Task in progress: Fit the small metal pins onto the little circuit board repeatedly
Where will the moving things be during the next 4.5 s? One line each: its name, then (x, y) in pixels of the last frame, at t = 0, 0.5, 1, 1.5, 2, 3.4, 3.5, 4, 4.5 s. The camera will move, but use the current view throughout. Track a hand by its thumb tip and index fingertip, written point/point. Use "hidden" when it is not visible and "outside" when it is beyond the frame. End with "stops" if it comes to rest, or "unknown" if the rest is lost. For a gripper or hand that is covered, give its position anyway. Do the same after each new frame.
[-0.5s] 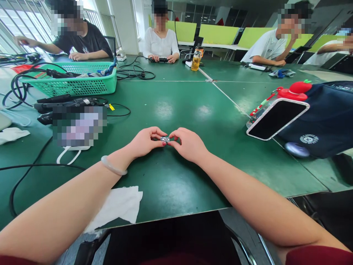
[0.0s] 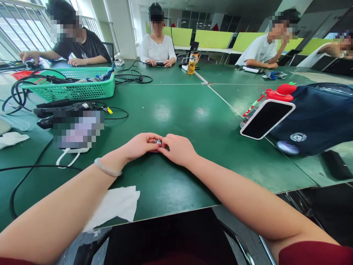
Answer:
small circuit board: (158, 142) (143, 136) (130, 131) (119, 126) (162, 139) stops
left hand: (164, 148)/(166, 142) (120, 131)/(123, 127) (116, 133)/(118, 130) (124, 129)/(126, 126) (167, 140)/(170, 135) (166, 143)/(170, 133) (166, 143)/(171, 133) (165, 143)/(170, 131) (166, 144)/(170, 130)
right hand: (159, 148)/(165, 150) (166, 140)/(174, 148) (167, 142)/(171, 149) (166, 144)/(171, 150) (165, 149)/(165, 144) (166, 138)/(168, 141) (166, 138)/(169, 141) (165, 137)/(168, 141) (164, 139)/(167, 143)

